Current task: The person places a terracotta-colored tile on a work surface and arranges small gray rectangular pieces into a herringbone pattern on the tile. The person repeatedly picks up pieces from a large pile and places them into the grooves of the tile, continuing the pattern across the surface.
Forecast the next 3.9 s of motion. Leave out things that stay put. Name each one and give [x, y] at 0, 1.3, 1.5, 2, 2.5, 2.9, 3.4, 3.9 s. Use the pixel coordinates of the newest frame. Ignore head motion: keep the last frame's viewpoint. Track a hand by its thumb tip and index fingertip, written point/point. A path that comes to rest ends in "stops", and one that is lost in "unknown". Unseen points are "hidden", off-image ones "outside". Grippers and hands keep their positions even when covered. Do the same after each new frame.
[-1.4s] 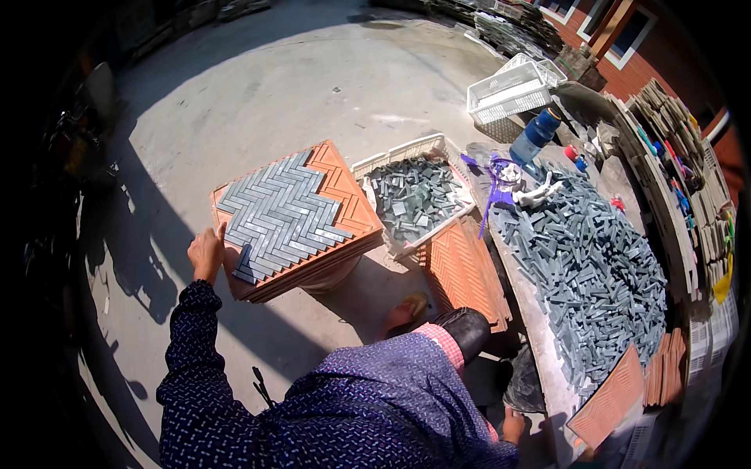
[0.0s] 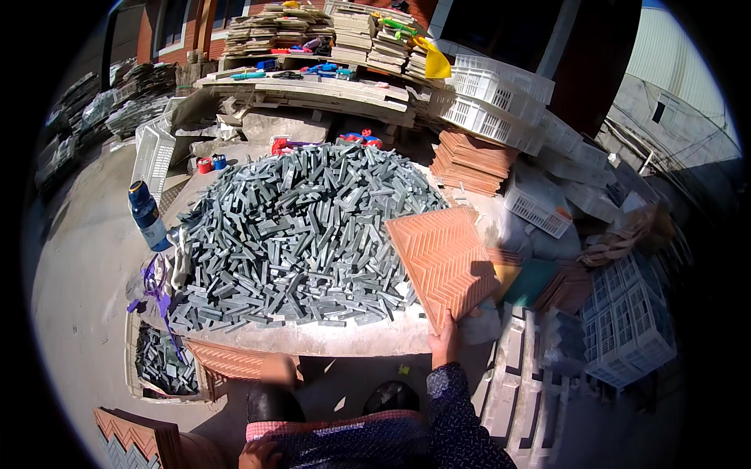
terracotta herringbone grooved tile: [444, 264] [307, 410] [309, 407] [314, 405] [322, 401] [328, 398] stops
left hand: [277, 452]/[275, 439] [269, 468]/[274, 456] [270, 465]/[277, 455] [270, 460]/[276, 451] [279, 461]/[284, 451] [282, 459]/[287, 454] [289, 448]/[292, 438] [275, 362]/[266, 343]
right hand: [449, 311]/[449, 306] [371, 455]/[368, 444] [372, 453]/[369, 442] [373, 452]/[371, 443] [378, 447]/[373, 438] [382, 443]/[378, 435] [392, 424]/[399, 407] [377, 370]/[387, 350]

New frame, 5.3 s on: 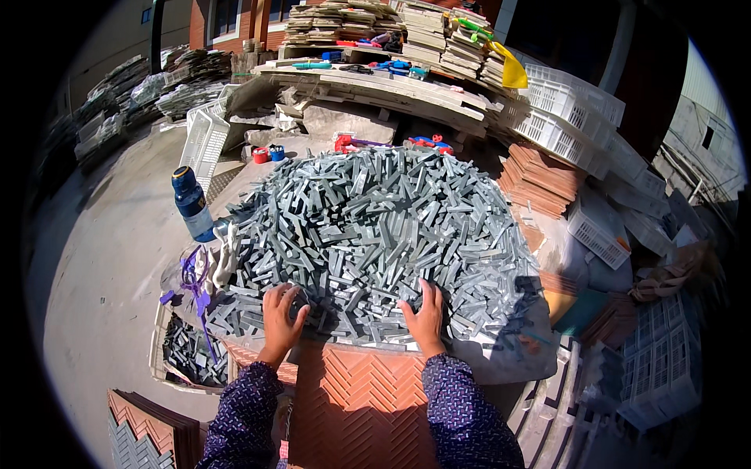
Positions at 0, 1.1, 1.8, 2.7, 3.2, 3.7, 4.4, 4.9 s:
bunch of gray rectangular pieces: [358, 307] [378, 290] [363, 284] [367, 319] [376, 352] [372, 396] [367, 417] [356, 417]
left hand: [306, 309]/[293, 285] [347, 268]/[341, 244] [327, 250]/[310, 230] [361, 294]/[359, 284] [367, 327]/[355, 303] [367, 414]/[365, 403] outside/[372, 465] [362, 438]/[363, 414]
right hand: [397, 303]/[420, 279] [412, 290]/[441, 273] [399, 267]/[427, 249] [383, 299]/[394, 288] [396, 313]/[410, 293] [370, 413]/[374, 397] outside/[369, 467] [376, 413]/[369, 395]

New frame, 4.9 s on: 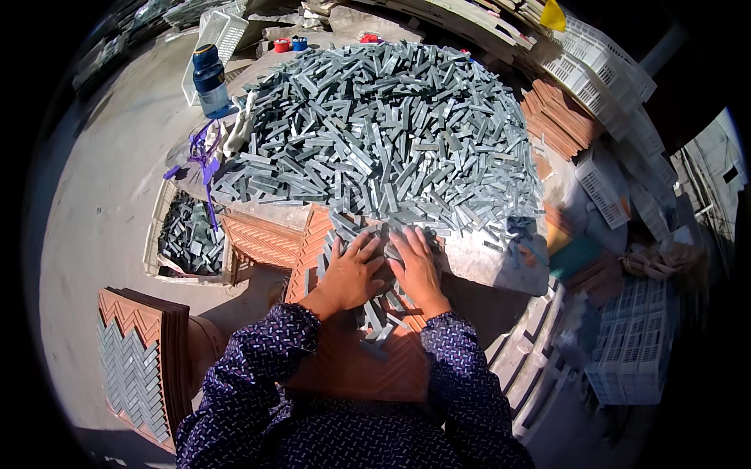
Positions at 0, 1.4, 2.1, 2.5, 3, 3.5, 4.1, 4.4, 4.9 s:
bunch of gray rectangular pieces: [370, 272] [352, 276] [346, 280] [346, 280] [380, 275] [396, 263] [376, 275] stops
small gray rectangular piece: hidden hidden hidden hidden hidden [459, 283] [440, 344] [441, 348] [437, 354]
left hand: [378, 287]/[383, 259] [328, 348]/[331, 338] [288, 329]/[309, 334] [163, 231]/[185, 235] [377, 340]/[390, 318] [414, 314]/[428, 291] [408, 357]/[398, 339] [407, 355]/[400, 340] [401, 358]/[398, 347]
right hand: [396, 259]/[394, 235] [380, 267]/[378, 257] [301, 353]/[301, 330] [403, 339]/[406, 329] [419, 330]/[427, 314] [462, 284]/[471, 274] [451, 348]/[451, 337] [447, 353]/[450, 343] [444, 359]/[447, 351]

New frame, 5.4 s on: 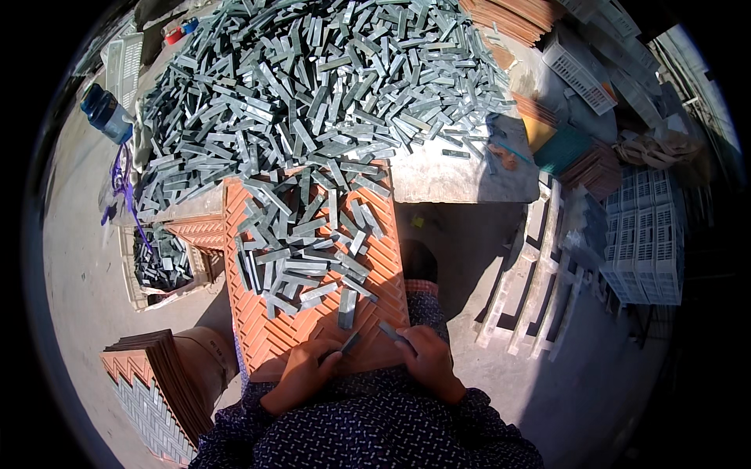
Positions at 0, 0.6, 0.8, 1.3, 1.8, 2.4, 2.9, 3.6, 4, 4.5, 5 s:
small gray rectangular piece: [350, 342] [361, 343] [359, 343] [364, 334] stops
small gray rectangular piece: [358, 287] [358, 287] [358, 287] [358, 287] [358, 287] [384, 312] [387, 320] stops
small gray rectangular piece: [351, 308] [351, 308] [351, 308] [351, 308] [351, 308] [346, 303] [352, 315] [361, 321] [359, 322] [361, 317] [364, 311]
small gray rectangular piece: [344, 307] [344, 307] [344, 307] [344, 307] [344, 307] [340, 300] [347, 307] [347, 308] [347, 308] [343, 307] [402, 295]
left hand: [338, 358]/[338, 348] [349, 357]/[352, 346] [347, 356]/[349, 342] [359, 352]/[358, 333] [361, 352]/[363, 332] [352, 330]/[340, 310] [338, 335]/[338, 320] [355, 342]/[354, 328] [352, 341]/[354, 323] [348, 339]/[356, 316] [367, 363]/[382, 331]
right hand: [400, 343]/[401, 333] [396, 338]/[396, 331] [398, 343]/[401, 333] [398, 338]/[402, 331] [395, 333]/[399, 322] [393, 322]/[394, 312] [398, 333]/[398, 322] [392, 329]/[387, 317] [373, 320]/[366, 311] [367, 300]/[360, 295] [415, 302]/[413, 290]

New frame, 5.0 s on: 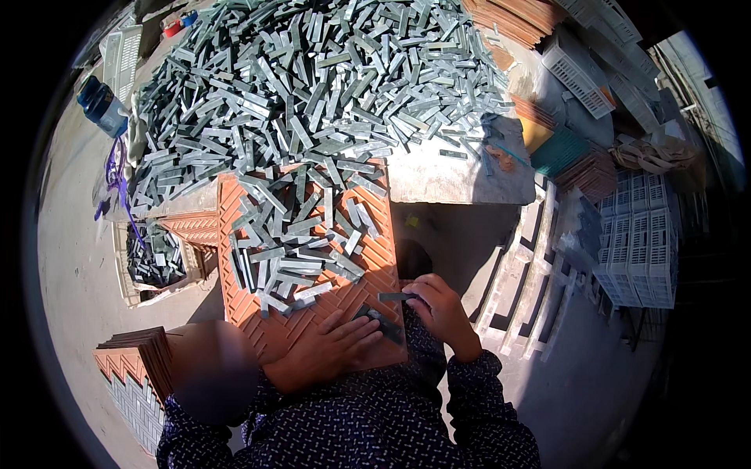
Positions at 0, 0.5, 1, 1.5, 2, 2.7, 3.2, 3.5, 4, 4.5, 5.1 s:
small gray rectangular piece: [397, 297] [404, 310] [392, 312] [387, 310] stops
small gray rectangular piece: [349, 265] [349, 265] [349, 265] [349, 265] [349, 265] [350, 263] [383, 299] stops
small gray rectangular piece: hidden [357, 243] [357, 243] [357, 243] [357, 243] [357, 243] [357, 243] [357, 243] [357, 243] [357, 243] [345, 257]
left hand: [361, 365]/[376, 332] [349, 354]/[369, 332] [347, 350]/[362, 323] [347, 344]/[364, 318] [357, 340]/[376, 317] [356, 357]/[373, 330] [332, 281]/[339, 260] [336, 281]/[345, 262] [358, 319]/[356, 303] [352, 322]/[355, 304] [345, 328]/[359, 303]
right hand: [410, 304]/[408, 292] [415, 323]/[417, 308] [404, 327]/[406, 313] [401, 324]/[404, 311] [401, 312]/[405, 303] [358, 267]/[363, 254] [394, 302]/[395, 296] [391, 300]/[392, 295] [404, 294]/[407, 286] [403, 296]/[405, 289] [360, 253]/[348, 242]

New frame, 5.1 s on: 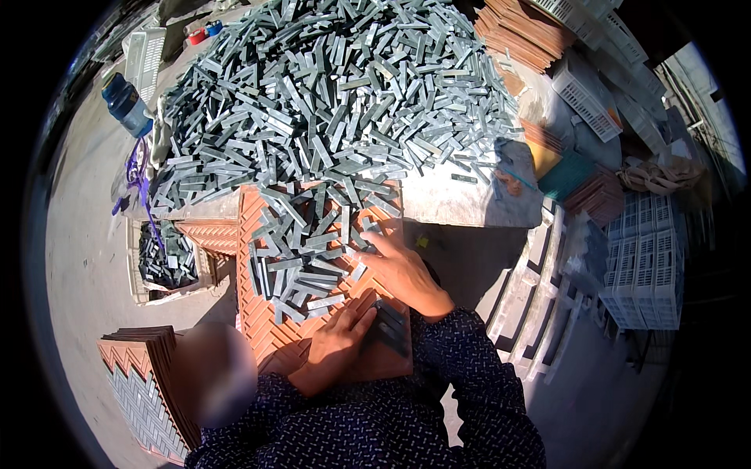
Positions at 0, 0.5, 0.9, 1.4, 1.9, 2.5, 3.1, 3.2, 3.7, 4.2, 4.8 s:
small gray rectangular piece: [360, 267] [391, 290] [387, 298] [380, 297] [380, 299] [380, 299] hidden hidden hidden hidden hidden
small gray rectangular piece: hidden [355, 256] [355, 256] [355, 256] [363, 272] [384, 269] hidden hidden hidden hidden hidden
small gray rectangular piece: hidden [357, 241] [357, 241] [357, 241] [357, 241] [357, 241] [362, 272] [364, 279] [352, 305] hidden hidden
small gray rectangular piece: hidden [364, 236] [364, 236] [364, 236] [364, 236] [364, 236] [364, 236] [364, 236] [364, 236] [363, 236] [376, 281]
left hand: [356, 332]/[371, 310] [359, 327]/[376, 301] [357, 329]/[371, 305] [347, 339]/[361, 318] [334, 336]/[344, 313] [344, 328]/[350, 308] [343, 329]/[356, 302] [340, 326]/[352, 299] [339, 320]/[340, 301] [353, 311]/[351, 291] [351, 309]/[349, 292]
right hand: [374, 263]/[364, 253] [402, 298]/[400, 287] [399, 303]/[396, 294] [386, 298]/[387, 292] [376, 280]/[377, 270] [375, 270]/[377, 263] [369, 273]/[365, 263] [373, 278]/[366, 271] [364, 299]/[356, 294] [363, 248]/[372, 233] [386, 293]/[383, 285]

